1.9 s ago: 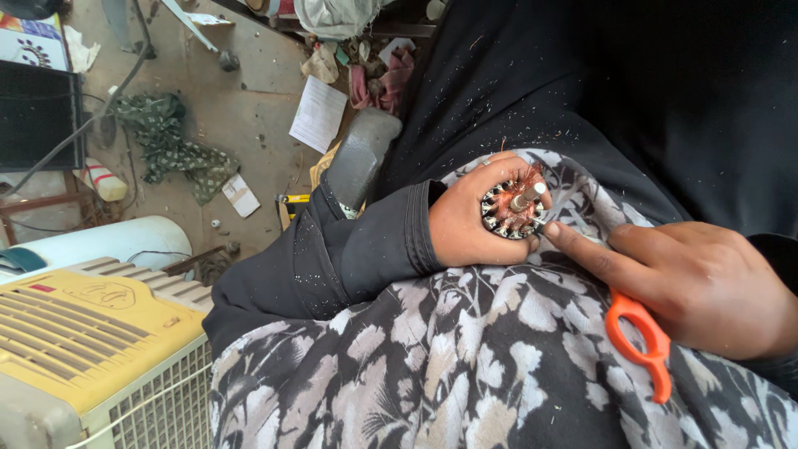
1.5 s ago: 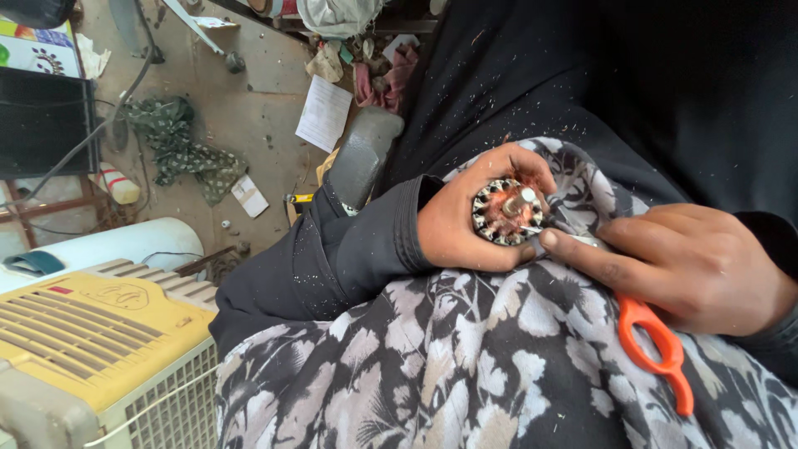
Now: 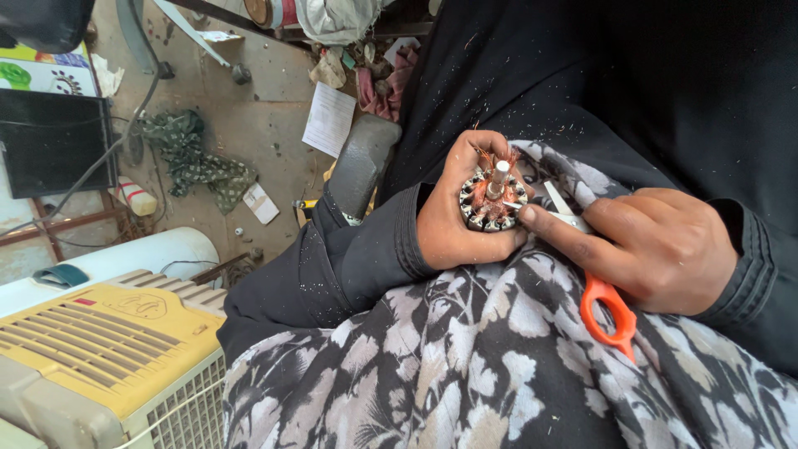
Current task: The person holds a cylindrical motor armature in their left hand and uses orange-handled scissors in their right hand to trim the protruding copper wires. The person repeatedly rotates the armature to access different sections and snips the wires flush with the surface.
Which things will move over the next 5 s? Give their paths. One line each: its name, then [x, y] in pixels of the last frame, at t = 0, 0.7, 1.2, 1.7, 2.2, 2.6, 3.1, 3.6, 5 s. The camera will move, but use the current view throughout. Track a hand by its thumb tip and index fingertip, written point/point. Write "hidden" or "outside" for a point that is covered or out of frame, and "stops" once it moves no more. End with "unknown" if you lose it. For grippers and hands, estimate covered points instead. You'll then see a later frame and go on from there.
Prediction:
copper-wound motor armature: [493, 201] [497, 222] [496, 216] [501, 182] [509, 198] [501, 212] [500, 196] [494, 201] [483, 198]
orange-handled scissors: [590, 266] [605, 289] [642, 234] [640, 250] [612, 268] [611, 275] [605, 253] [600, 263] [616, 264]
left hand: [521, 239]/[509, 162] [519, 256]/[516, 165] [517, 254]/[509, 170] [482, 196]/[523, 156] [504, 232]/[528, 172] [521, 252]/[520, 184] [528, 240]/[512, 165] [529, 245]/[512, 172] [533, 233]/[524, 187]
right hand: [587, 251]/[543, 201] [598, 294]/[538, 252] [617, 216]/[581, 160] [611, 245]/[582, 191] [605, 278]/[550, 224] [602, 274]/[541, 226] [577, 239]/[562, 189] [598, 259]/[572, 222] [585, 245]/[584, 207]

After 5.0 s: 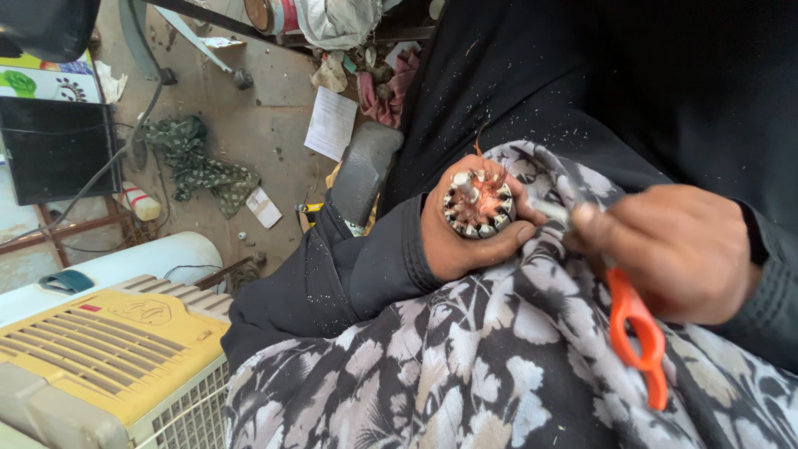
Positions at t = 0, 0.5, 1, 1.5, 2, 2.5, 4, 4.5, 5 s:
copper-wound motor armature: [479, 203] [486, 229] [488, 219] [490, 207] [482, 198] [486, 188] [487, 193] [475, 195] [489, 198]
orange-handled scissors: [611, 268] [594, 299] [592, 290] [583, 275] [569, 248] [561, 230] [578, 171] [605, 197] [597, 190]
left hand: [528, 237]/[519, 192] [527, 258]/[529, 206] [527, 250]/[537, 191] [530, 238]/[540, 196] [525, 222]/[532, 144] [521, 215]/[529, 158] [528, 218]/[515, 170] [521, 229]/[509, 180] [529, 228]/[523, 175]
right hand: [580, 250]/[578, 212] [596, 278]/[553, 253] [602, 295]/[552, 242] [599, 274]/[553, 226] [574, 248]/[540, 200] [573, 226]/[529, 187] [556, 193]/[553, 198] [576, 215]/[576, 229] [571, 204]/[570, 215]

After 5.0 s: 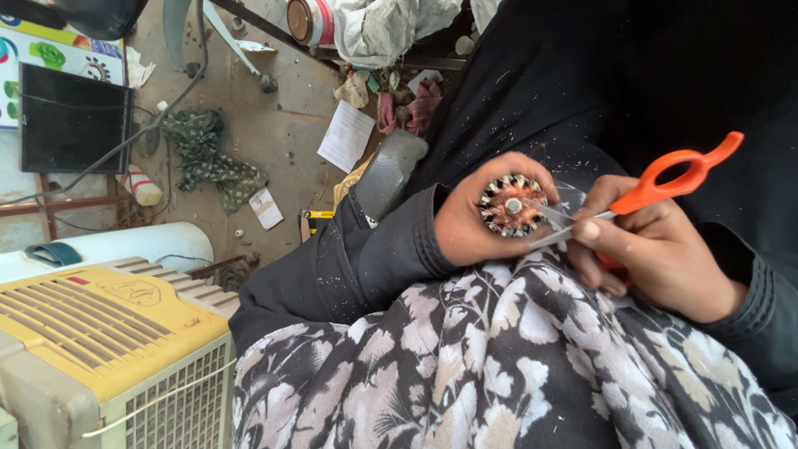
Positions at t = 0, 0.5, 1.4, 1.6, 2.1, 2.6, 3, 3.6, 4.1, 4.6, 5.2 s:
copper-wound motor armature: [512, 206] [501, 189] [501, 188] [505, 192] [504, 190] [493, 129] [502, 193] [509, 193] [500, 182] [516, 190] [517, 184]
orange-handled scissors: [618, 210] [622, 203] [621, 206] [608, 210] [610, 219] [595, 278] [616, 211] [607, 232] [623, 224] [611, 224] [588, 260]
left hand: [547, 239]/[549, 187] [538, 225]/[534, 174] [540, 217]/[529, 163] [541, 220]/[533, 164] [540, 215]/[529, 161] [542, 176]/[519, 125] [540, 231]/[528, 168] [539, 215]/[529, 155] [537, 219]/[525, 156] [541, 228]/[536, 156] [543, 223]/[538, 151]
right hand: [592, 220]/[589, 232] [590, 215]/[588, 229] [588, 215]/[588, 226] [575, 227]/[577, 238] [574, 235]/[573, 241] [559, 301]/[549, 285] [586, 221]/[580, 229] [566, 256]/[562, 258] [585, 236]/[583, 235] [573, 241]/[572, 240] [588, 249]/[550, 208]

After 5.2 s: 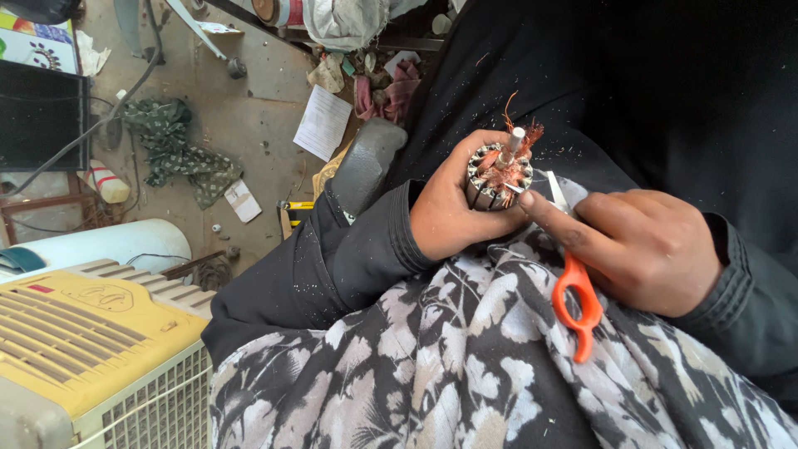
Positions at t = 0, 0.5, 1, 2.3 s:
copper-wound motor armature: [497, 176] [491, 174] [494, 180] [513, 191]
orange-handled scissors: [570, 251] [584, 235] [584, 243] [637, 199]
left hand: [525, 215]/[517, 142] [522, 217]/[515, 147] [527, 217]/[517, 149] [538, 247]/[515, 155]
right hand: [570, 240]/[530, 200] [582, 222]/[548, 173] [558, 230]/[538, 180] [613, 213]/[575, 197]

